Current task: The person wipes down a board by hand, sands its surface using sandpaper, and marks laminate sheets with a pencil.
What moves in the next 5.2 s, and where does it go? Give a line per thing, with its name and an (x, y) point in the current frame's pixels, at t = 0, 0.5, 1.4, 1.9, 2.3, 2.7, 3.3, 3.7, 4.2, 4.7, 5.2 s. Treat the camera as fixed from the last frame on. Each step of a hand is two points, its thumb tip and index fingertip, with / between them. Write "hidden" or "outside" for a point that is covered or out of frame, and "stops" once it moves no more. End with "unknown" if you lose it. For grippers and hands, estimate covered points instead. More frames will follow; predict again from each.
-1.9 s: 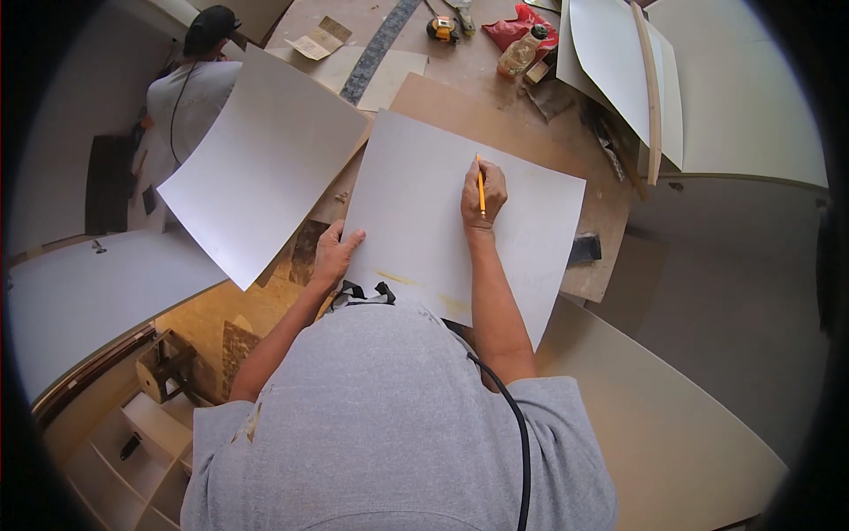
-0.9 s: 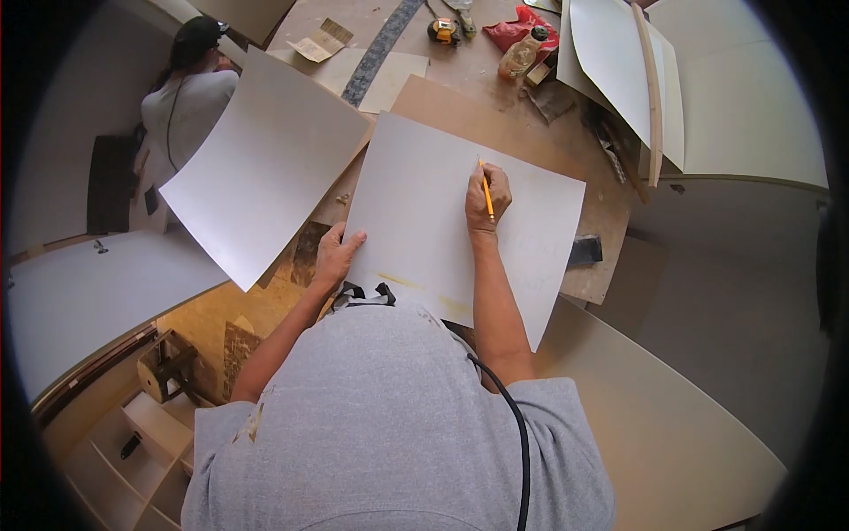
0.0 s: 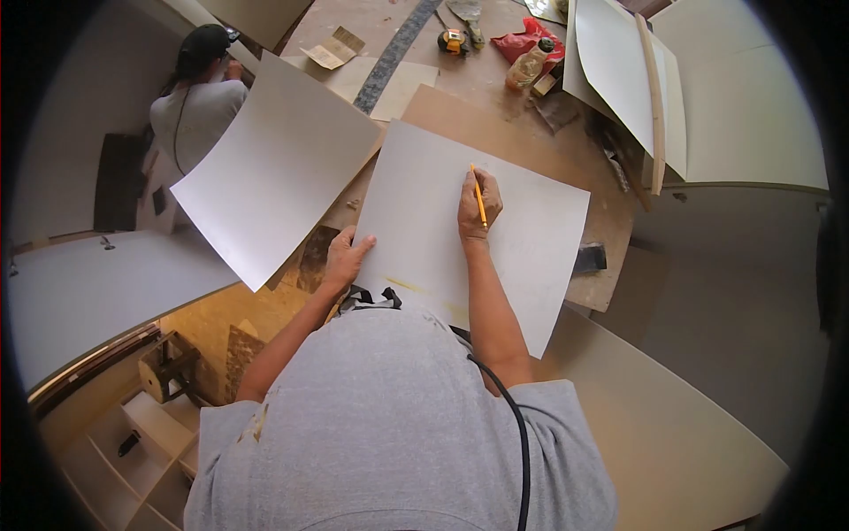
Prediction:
yellow pencil: (479, 198) (473, 197) (472, 199) (517, 169) (510, 163) (511, 164) (511, 160) (509, 159) (506, 158) (508, 161) (525, 163)
right hand: (472, 170)/(475, 167) (467, 170)/(469, 168) (470, 171)/(471, 173) (510, 142)/(513, 141) (506, 138)/(509, 135) (507, 139)/(507, 138) (505, 137)/(509, 135) (504, 136)/(508, 133) (504, 136)/(506, 132) (508, 137)/(509, 138) (514, 135)/(514, 136)

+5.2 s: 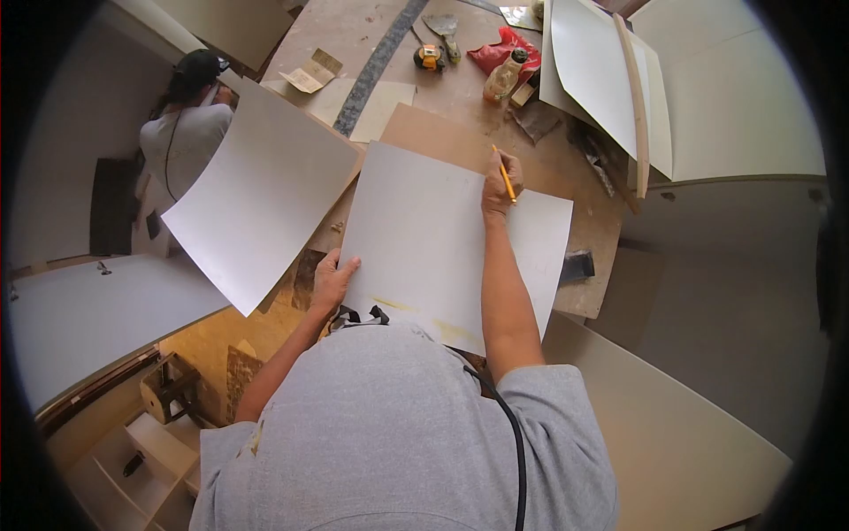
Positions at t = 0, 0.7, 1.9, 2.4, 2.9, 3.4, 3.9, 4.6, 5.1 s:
yellow pencil: (505, 177) (478, 172) (483, 176) (627, 275) (573, 252) (706, 367) (584, 291) hidden hidden
white laminate sheet with yellow stains: (451, 247) (452, 245) (452, 245) (449, 237) (462, 219) (578, 217) (470, 250) (460, 228) (408, 217)
left hand: (358, 255)/(357, 255) (359, 254)/(357, 254) (356, 256)/(353, 257) (349, 225)/(340, 236) (366, 192)/(362, 199) (365, 177)/(366, 192) (367, 238)/(361, 244) (350, 217)/(339, 206) (201, 242)/(179, 258)
right hand: (493, 150)/(493, 150) (468, 149)/(471, 148) (475, 149)/(477, 152) (621, 265)/(608, 266) (556, 246)/(553, 247) (690, 337)/(680, 333) (566, 286)/(560, 289) (560, 247)/(561, 250) (324, 122)/(337, 116)

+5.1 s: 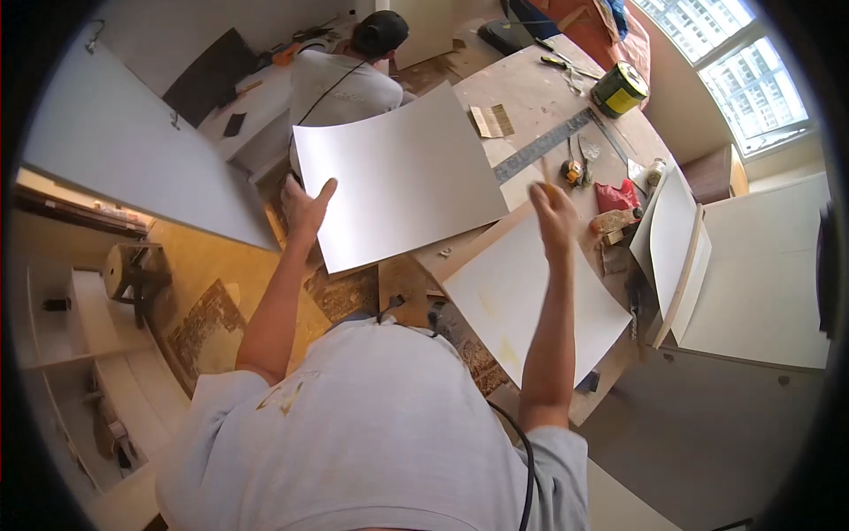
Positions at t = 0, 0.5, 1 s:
left hand: (332, 179)/(290, 174) (323, 199)/(306, 206) (319, 194)/(320, 207)
right hand: (535, 184)/(534, 184) (474, 164)/(482, 171) (472, 161)/(482, 164)

